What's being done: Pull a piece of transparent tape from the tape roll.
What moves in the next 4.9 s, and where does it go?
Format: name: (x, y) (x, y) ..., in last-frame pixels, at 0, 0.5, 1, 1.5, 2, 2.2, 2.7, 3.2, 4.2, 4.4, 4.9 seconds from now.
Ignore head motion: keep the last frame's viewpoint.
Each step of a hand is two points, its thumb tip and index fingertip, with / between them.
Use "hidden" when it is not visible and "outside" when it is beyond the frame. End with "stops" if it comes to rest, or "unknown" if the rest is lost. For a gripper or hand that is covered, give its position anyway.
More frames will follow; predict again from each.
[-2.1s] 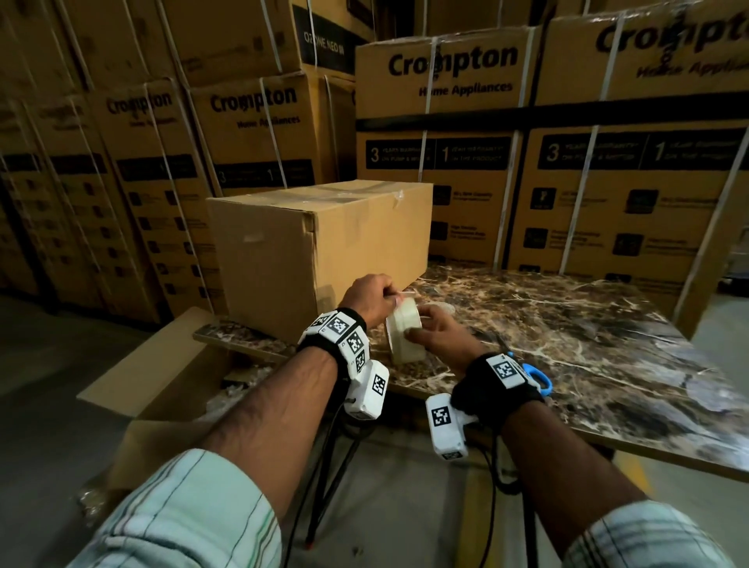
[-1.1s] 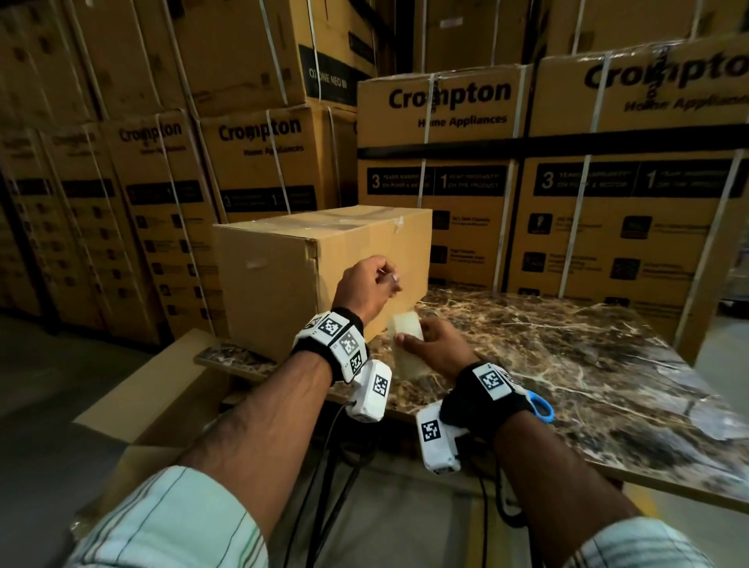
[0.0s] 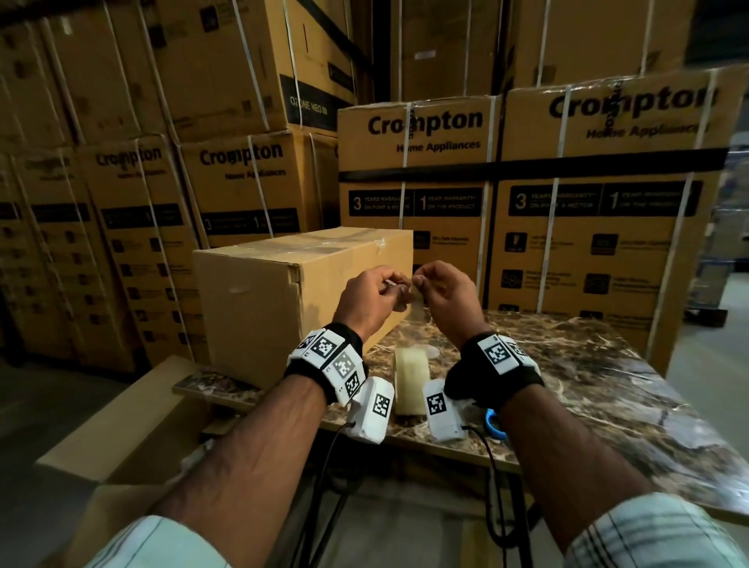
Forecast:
roll of clear tape: (411, 381) (411, 381) (411, 381) (411, 381) (411, 381) (411, 381) (411, 381) (399, 373) (405, 368) (408, 369) (422, 364)
strip of clear tape: (412, 310) (410, 308) (415, 307) (414, 309) (413, 308) (415, 306) (414, 321) (392, 323) (395, 298) (401, 304) (410, 294)
left hand: (402, 285)/(409, 286) (408, 289)/(407, 286) (417, 313)/(420, 300) (409, 306)/(418, 306) (402, 296)/(411, 298) (409, 298)/(417, 300) (402, 300)/(411, 298) (390, 303)/(398, 298) (387, 273)/(396, 268) (395, 278)/(406, 275) (394, 267)/(404, 259)
right hand: (415, 279)/(413, 283) (414, 277)/(412, 280) (417, 274)/(414, 278) (416, 273)/(415, 279) (415, 270)/(414, 277) (417, 268)/(416, 275) (431, 297)/(428, 285) (389, 403)/(392, 378) (399, 382)/(408, 355) (399, 360)/(410, 357) (409, 340)/(421, 355)

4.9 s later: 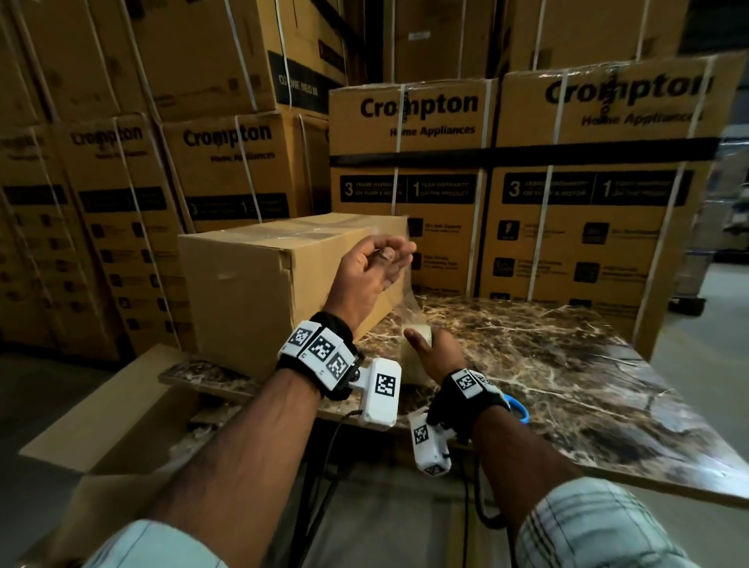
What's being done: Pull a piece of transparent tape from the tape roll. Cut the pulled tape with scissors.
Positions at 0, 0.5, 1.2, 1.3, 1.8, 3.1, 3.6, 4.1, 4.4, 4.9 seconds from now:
blue-handled scissors: (489, 408) (489, 408) (488, 382) (481, 363) (473, 317) (465, 350) (464, 350) (464, 358) (468, 360) (473, 369)
strip of clear tape: (405, 281) (417, 278) (422, 285) (426, 279) (423, 271) (427, 275) (427, 277) hidden hidden hidden
left hand: (389, 252)/(399, 245) (408, 262)/(420, 252) (412, 256)/(423, 249) (414, 255)/(425, 247) (410, 245)/(421, 238) (416, 251)/(429, 245) (419, 250)/(431, 244) (395, 272)/(382, 231) (400, 308)/(384, 275) (420, 330)/(381, 308)
right hand: (402, 327)/(413, 342) (444, 357)/(465, 358) (483, 389)/(495, 386) (480, 374)/(486, 370) (465, 336)/(462, 309) (460, 371)/(453, 342) (466, 365)/(461, 349) (466, 372)/(457, 356) (469, 376)/(461, 359) (478, 377)/(465, 366)

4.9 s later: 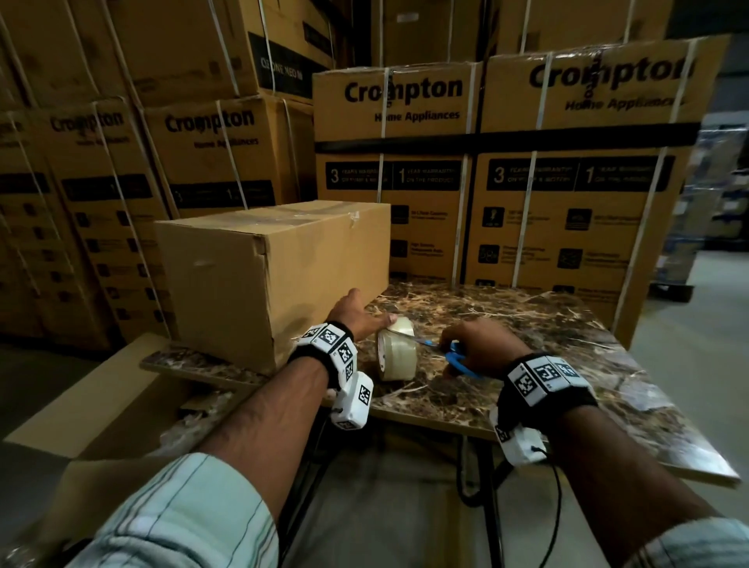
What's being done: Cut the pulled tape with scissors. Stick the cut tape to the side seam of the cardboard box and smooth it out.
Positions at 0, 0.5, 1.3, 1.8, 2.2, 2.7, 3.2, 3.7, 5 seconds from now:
blue-handled scissors: (444, 351) (447, 332) (455, 389) stops
left hand: (396, 315)/(360, 294) (391, 311)/(364, 301) (390, 309)/(362, 302) (384, 307)/(363, 303) (384, 306)/(362, 303) (381, 307)/(361, 298) (385, 305)/(360, 299) (382, 307)/(361, 300) (339, 277)/(347, 263)
right hand: (452, 360)/(440, 349) (448, 365)/(445, 333) (404, 337)/(404, 312) (389, 330)/(386, 323) (388, 323)/(384, 327) (388, 320)/(378, 292) (389, 322)/(381, 318) (388, 328)/(386, 325) (335, 322)/(359, 274)

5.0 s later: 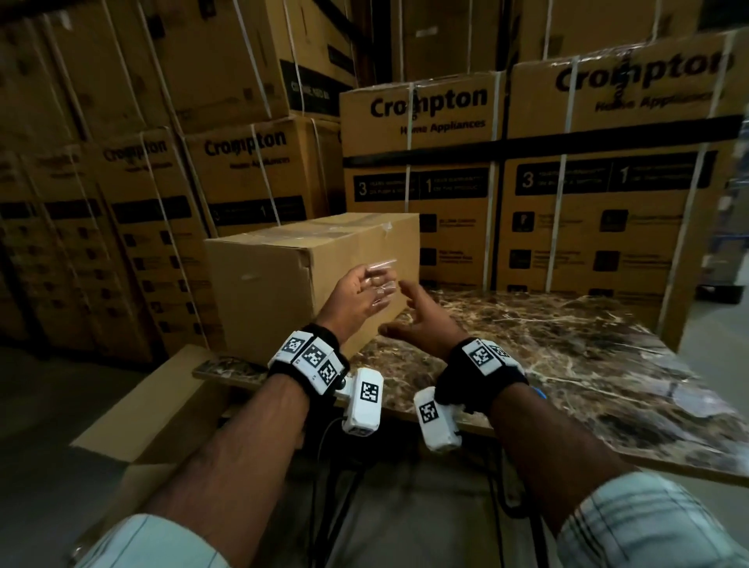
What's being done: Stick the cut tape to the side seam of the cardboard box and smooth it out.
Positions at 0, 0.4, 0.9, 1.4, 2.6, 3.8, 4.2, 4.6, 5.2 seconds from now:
strip of clear tape: (383, 287) (330, 274) (306, 290) (313, 293) (299, 280) (300, 287) (300, 289) (301, 294) (304, 300)
left hand: (382, 287)/(389, 273) (326, 264)/(336, 252) (300, 272)/(314, 265) (304, 275)/(323, 265) (275, 250)/(286, 239) (290, 248)/(285, 229) (287, 235)/(296, 237) (288, 232)/(296, 248) (292, 245)/(293, 243)
right hand: (379, 330)/(399, 284) (329, 318)/(335, 287) (341, 297)/(330, 271) (330, 303)/(318, 297) (314, 338)/(322, 333) (321, 342)/(324, 330) (324, 348)/(327, 350) (324, 352)/(327, 354) (316, 356)/(318, 359)

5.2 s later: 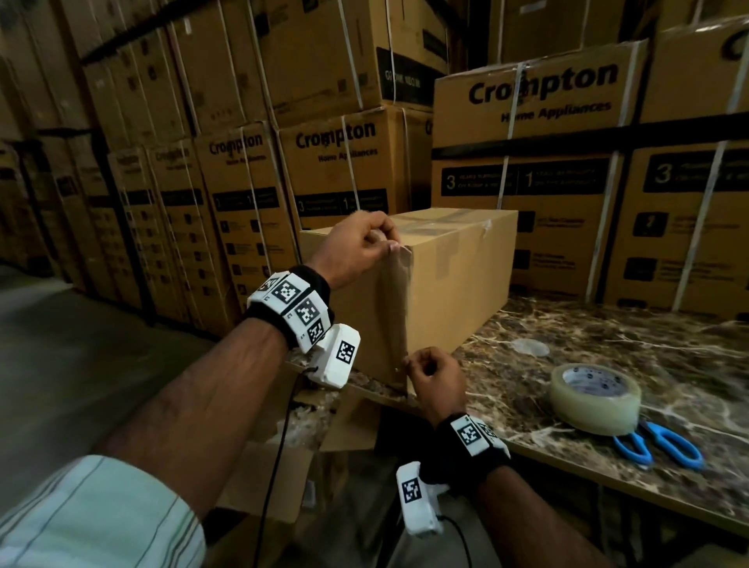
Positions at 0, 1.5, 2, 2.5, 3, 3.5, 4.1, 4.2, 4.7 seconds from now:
left hand: (396, 242)/(396, 239) (393, 240)/(405, 235) (396, 239)/(402, 239) (391, 244)/(403, 235) (377, 249)/(402, 237) (374, 248)/(398, 231) (415, 252)/(403, 241) (418, 251)/(403, 240) (422, 245)/(406, 246)
right hand: (405, 361)/(407, 365) (408, 351)/(410, 363) (407, 354)/(411, 363) (406, 353)/(422, 347) (392, 294)/(427, 274) (389, 256)/(412, 239) (447, 228)/(434, 235) (451, 242)/(437, 242) (431, 287)/(417, 279)

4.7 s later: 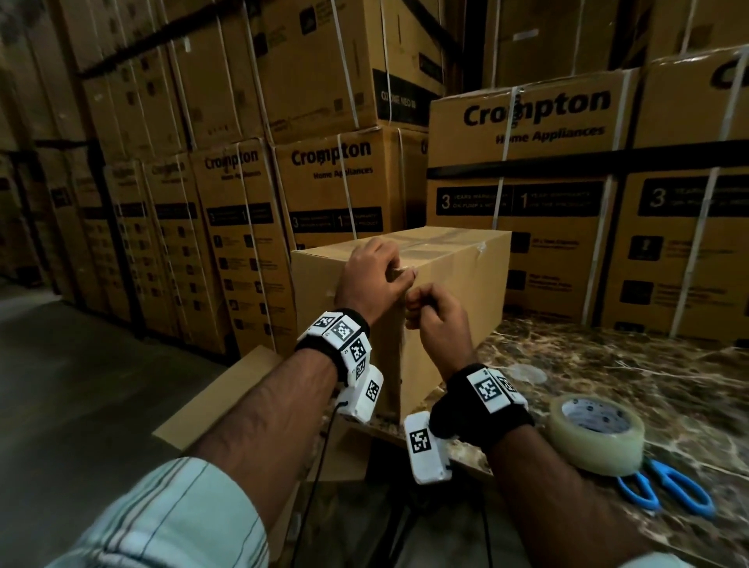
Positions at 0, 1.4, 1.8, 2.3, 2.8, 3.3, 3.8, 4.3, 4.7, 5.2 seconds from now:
left hand: (415, 269)/(397, 270) (371, 297)/(389, 256) (370, 299)/(389, 258) (371, 302)/(388, 260) (368, 300)/(390, 260) (366, 291)/(391, 261) (364, 290)/(388, 262) (366, 286)/(388, 257) (387, 279)/(394, 261) (394, 327)/(385, 260)
right hand: (424, 313)/(409, 305) (434, 355)/(415, 334) (420, 376)/(408, 365) (408, 381)/(401, 367) (396, 389)/(405, 393) (394, 359)/(402, 359) (386, 340)/(413, 271) (387, 279)/(402, 275) (400, 261)/(402, 268) (404, 313)/(405, 307)

